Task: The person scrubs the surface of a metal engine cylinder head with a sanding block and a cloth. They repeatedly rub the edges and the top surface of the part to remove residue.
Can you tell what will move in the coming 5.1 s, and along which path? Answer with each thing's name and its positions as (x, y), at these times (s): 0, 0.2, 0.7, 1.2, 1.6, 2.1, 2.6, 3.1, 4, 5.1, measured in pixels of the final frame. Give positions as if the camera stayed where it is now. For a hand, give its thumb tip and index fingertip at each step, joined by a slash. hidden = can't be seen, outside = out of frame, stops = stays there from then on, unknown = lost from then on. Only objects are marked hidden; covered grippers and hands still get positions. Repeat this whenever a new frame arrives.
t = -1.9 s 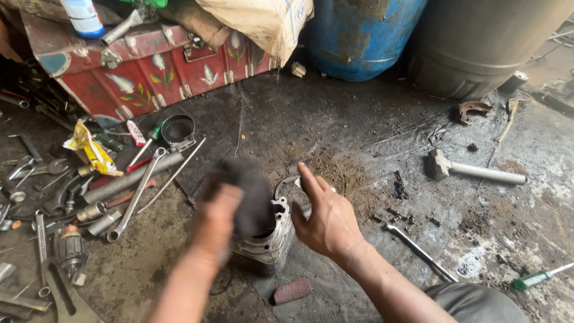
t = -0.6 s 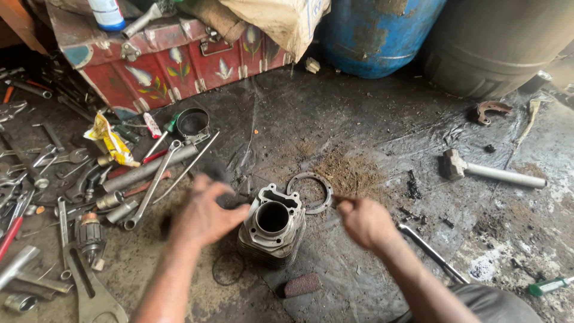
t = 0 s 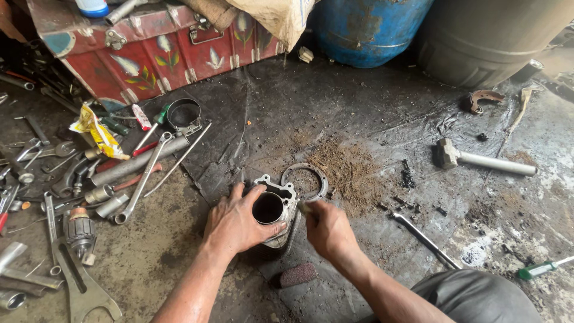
flat metal scraper blade: (304, 207) (298, 213) (302, 209) (303, 210) (303, 214) (297, 222) (295, 232) (292, 233) (297, 223) (298, 217)
right hand: (309, 212)/(302, 211) (305, 214)/(299, 212) (308, 216)/(299, 221) (307, 213)/(302, 214) (306, 211)/(310, 212) (307, 219)/(304, 222) (306, 222)/(305, 230) (302, 227)/(301, 237) (299, 218)/(298, 215) (306, 212)/(308, 217)

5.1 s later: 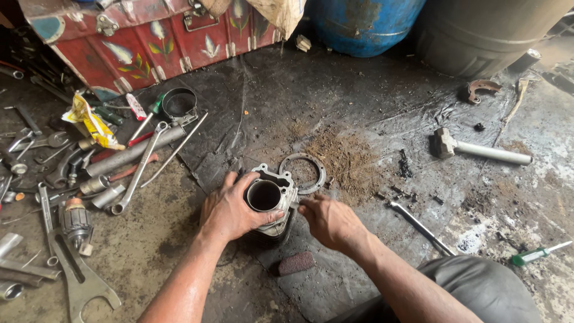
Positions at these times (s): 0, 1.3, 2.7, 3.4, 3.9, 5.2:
finned metal engine cylinder: (268, 203) (269, 193) (248, 192) (247, 188) (246, 186) (227, 192)
flat metal scraper blade: (295, 205) (313, 217) (313, 217) (313, 217) (313, 217) hidden
dark sandpaper piece: hidden (293, 187) (273, 184) (263, 196) (260, 189) (306, 211)
maroon sanding block: (296, 263) (287, 257) (283, 293) stops
left hand: (281, 219)/(257, 174) (283, 194)/(265, 165) (259, 185)/(233, 171) (255, 182)/(235, 168) (253, 181)/(237, 169) (281, 179)/(278, 167)
right hand: (303, 202)/(304, 207) (294, 197)/(295, 176) (279, 156)/(284, 169) (261, 195)/(272, 174) (254, 200)/(269, 184) (296, 194)/(295, 185)

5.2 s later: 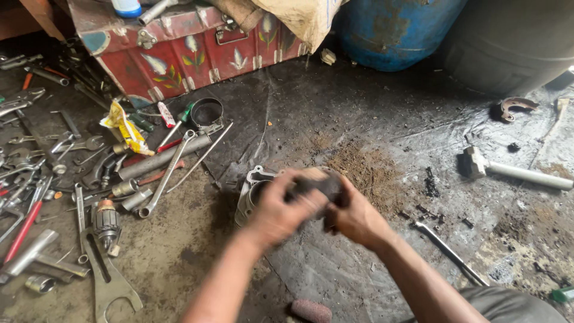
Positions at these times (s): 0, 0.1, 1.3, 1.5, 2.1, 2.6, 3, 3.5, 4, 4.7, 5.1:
finned metal engine cylinder: (255, 199) (255, 199) (283, 205) stops
dark cloth rag: (314, 188) (317, 194) (264, 194) (266, 192) stops
flat metal scraper blade: hidden hidden (323, 197) (319, 205) (308, 196) (307, 194) (309, 200) (310, 205) (307, 207) (305, 210) (305, 218)
left hand: (310, 191)/(306, 178) (330, 199)/(317, 186) (291, 210)/(254, 181) (289, 207)/(254, 163) (292, 207)/(270, 178) stops
right hand: (322, 206)/(321, 197) (315, 209)/(310, 183) (330, 198)/(328, 198) (328, 203)/(326, 205) (312, 195)/(306, 190) (323, 193)/(306, 187) (324, 199)/(308, 200) (327, 212)/(313, 197) (313, 216)/(304, 214) (305, 221)/(301, 218) (298, 220)/(301, 215)

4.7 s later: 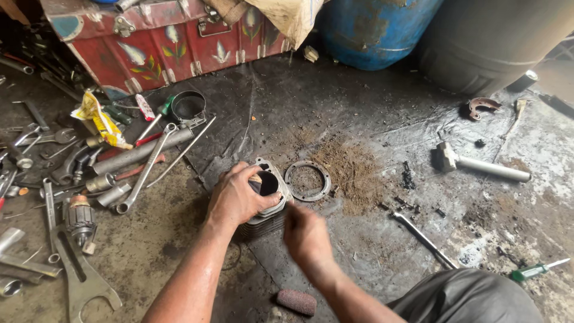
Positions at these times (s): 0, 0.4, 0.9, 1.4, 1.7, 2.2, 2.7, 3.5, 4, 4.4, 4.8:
dark cloth rag: (255, 185) (254, 184) (255, 185) (253, 186) (253, 186) (235, 178) (231, 174) (264, 173) (256, 189) stops
flat metal scraper blade: (291, 203) (289, 211) (287, 215) (290, 210) (293, 208) (322, 183) (312, 230) (334, 257) stops
dark sandpaper piece: hidden hidden hidden hidden hidden hidden hidden (310, 199) (294, 188) (296, 183) (300, 186)
left hand: (279, 198)/(256, 170) (280, 199)/(258, 169) (279, 198)/(257, 169) (279, 199)/(255, 168) (278, 199)/(257, 167) (258, 185)/(246, 163) (247, 147)/(238, 153) (275, 171)/(277, 163) (279, 202)/(245, 159) stops
right hand: (290, 214)/(286, 211) (284, 213)/(286, 209) (281, 217)/(285, 214) (285, 213)/(288, 209) (290, 214)/(292, 207) (324, 182)/(329, 171) (320, 245)/(302, 233) (303, 206)/(302, 203) (286, 186)/(293, 188) (284, 180)/(291, 184) (286, 186)/(292, 192)

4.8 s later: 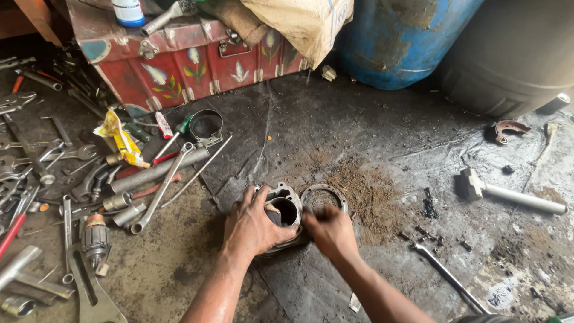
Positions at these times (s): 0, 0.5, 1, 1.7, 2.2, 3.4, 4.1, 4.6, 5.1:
dark sandpaper piece: (318, 214) (319, 212) (307, 193) (316, 207) (344, 223) (316, 199) (316, 198) (315, 194) (315, 199)
right hand: (304, 213)/(309, 219) (305, 213)/(312, 218) (302, 197)/(309, 198) (304, 208)/(310, 212) (334, 222)/(337, 216) (303, 200)/(307, 198) (306, 198)/(312, 200) (304, 191)/(312, 195) (303, 196)/(312, 201)

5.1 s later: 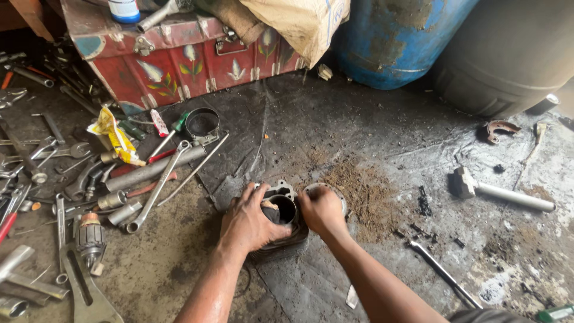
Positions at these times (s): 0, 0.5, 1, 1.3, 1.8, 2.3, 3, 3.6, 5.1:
dark sandpaper piece: (311, 195) (314, 206) (307, 193) (314, 205) (314, 205) (314, 211) (306, 211) (301, 240) (304, 240)
left hand: (292, 233)/(262, 181) (289, 234)/(261, 180) (292, 234)/(261, 181) (291, 232)/(262, 180) (291, 230)/(261, 180) (293, 231)/(261, 180) (294, 231)/(261, 179) (288, 243)/(263, 181) (285, 245)/(261, 180)
right hand: (299, 191)/(308, 197) (301, 204)/(307, 210) (298, 194)/(302, 195) (303, 205)/(309, 207) (302, 201)/(308, 203) (305, 216)/(307, 220) (305, 209)/(309, 213) (301, 212)/(301, 220) (302, 217)/(309, 222)

